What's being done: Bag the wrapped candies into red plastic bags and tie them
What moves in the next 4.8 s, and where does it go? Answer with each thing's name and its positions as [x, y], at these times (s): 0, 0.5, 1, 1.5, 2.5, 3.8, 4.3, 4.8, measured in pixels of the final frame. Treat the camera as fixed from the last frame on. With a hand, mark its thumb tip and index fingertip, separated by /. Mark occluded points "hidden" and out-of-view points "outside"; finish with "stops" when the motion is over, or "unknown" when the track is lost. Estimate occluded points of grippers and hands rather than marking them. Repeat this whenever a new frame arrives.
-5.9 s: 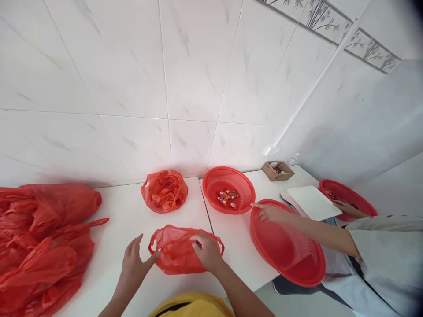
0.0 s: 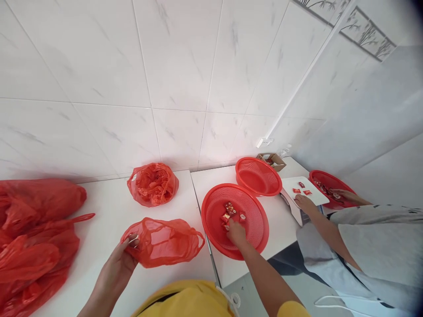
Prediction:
red plastic bag: [163, 242] [164, 245] [165, 244] [167, 246] [166, 247] [166, 249] [169, 249] [166, 253]
handful of wrapped candies: [231, 214] [232, 210] [233, 207] [222, 210] [227, 212] [212, 209] [224, 212] [161, 254]
left hand: [134, 238]/[136, 235] [132, 241]/[134, 238] [133, 243]/[135, 239] [135, 243]/[137, 239] [133, 244]/[135, 241] [130, 250]/[133, 247] [136, 245]/[139, 241] [138, 244]/[143, 238]

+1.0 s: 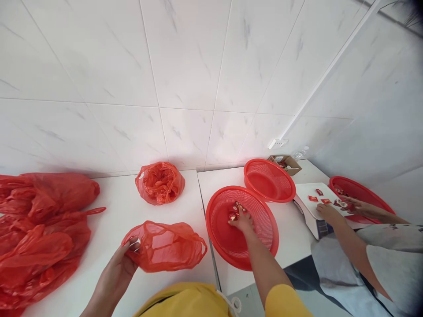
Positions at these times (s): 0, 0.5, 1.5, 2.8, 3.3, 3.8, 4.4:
red plastic bag: [166, 246] [168, 247] [166, 248] [166, 251] [169, 251] [166, 255] [156, 256]
handful of wrapped candies: [238, 213] [226, 215] [232, 218] [216, 212] [228, 217] [162, 255] [149, 259]
left hand: [134, 242]/[137, 238] [137, 242]/[139, 238] [134, 243]/[137, 239] [131, 248]/[134, 245] [137, 244]/[141, 240] [138, 244]/[144, 237] [123, 244]/[130, 240]
right hand: [229, 221]/[238, 207] [228, 220]/[226, 215] [236, 222]/[241, 215] [220, 217]/[217, 210] [226, 216]/[226, 210] [173, 254]/[164, 235] [189, 259]/[194, 239]

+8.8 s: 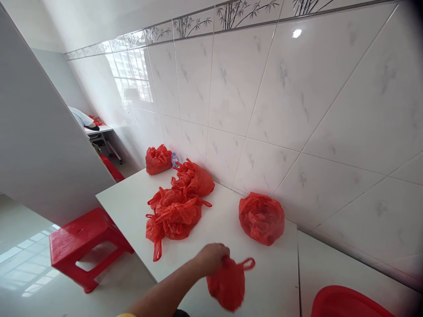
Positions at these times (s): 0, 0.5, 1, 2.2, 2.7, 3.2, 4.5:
red plastic bag: [227, 282] [184, 210] hidden hidden hidden hidden hidden
red plastic bag: hidden hidden hidden [259, 232] [272, 239] [264, 224] [273, 286]
left hand: [220, 264]/[226, 264] [187, 206]/[185, 195] [239, 237]/[248, 230] [256, 230]/[259, 220] [262, 235]/[261, 235] [235, 216]/[232, 215] [239, 251]/[241, 253]

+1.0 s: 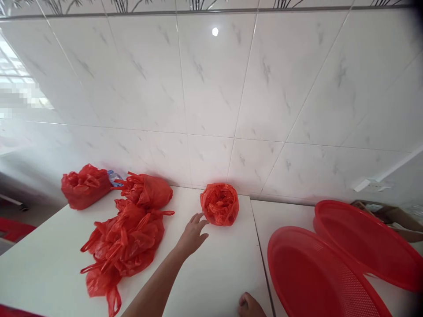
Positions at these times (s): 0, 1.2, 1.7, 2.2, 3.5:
red plastic bag: hidden [219, 221] [224, 226] [218, 214] [236, 264]
left hand: [203, 235]/[210, 224] [216, 221]/[218, 211] [215, 227]/[214, 228] [190, 220]/[187, 220] [204, 250]/[207, 251]
right hand: [241, 313]/[241, 309] [224, 248]/[224, 224] [220, 227]/[223, 215] [231, 227]/[228, 221] [268, 261]/[264, 258]

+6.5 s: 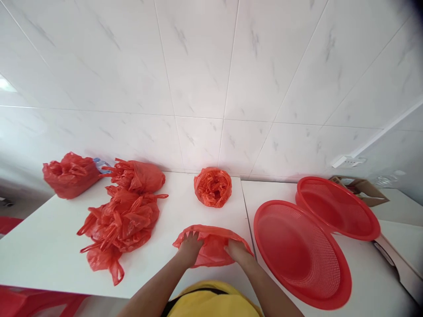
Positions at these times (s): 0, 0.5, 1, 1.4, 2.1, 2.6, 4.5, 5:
red plastic bag: [213, 245] [211, 245] [212, 242] [214, 245] [217, 243] [217, 246] [221, 231] [222, 233]
left hand: [191, 260]/[204, 243] [199, 270]/[209, 261] [201, 244]/[207, 246] [190, 234]/[195, 226] [199, 221]/[197, 214] [196, 242]/[191, 229] [206, 231]/[212, 223] [213, 231]/[220, 230]

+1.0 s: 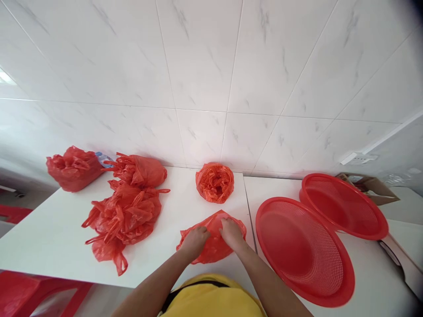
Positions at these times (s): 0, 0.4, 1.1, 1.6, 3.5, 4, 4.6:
red plastic bag: [213, 237] [216, 240] [219, 238] [219, 241] [222, 226] [223, 228] [220, 228]
left hand: [202, 239]/[209, 241] [191, 228]/[197, 221] [201, 216]/[199, 209] [197, 237]/[192, 223] [208, 226]/[214, 218] [215, 226]/[221, 225] [204, 232]/[214, 220]
right hand: [223, 229]/[220, 225] [223, 255]/[217, 232] [218, 245]/[212, 230] unknown

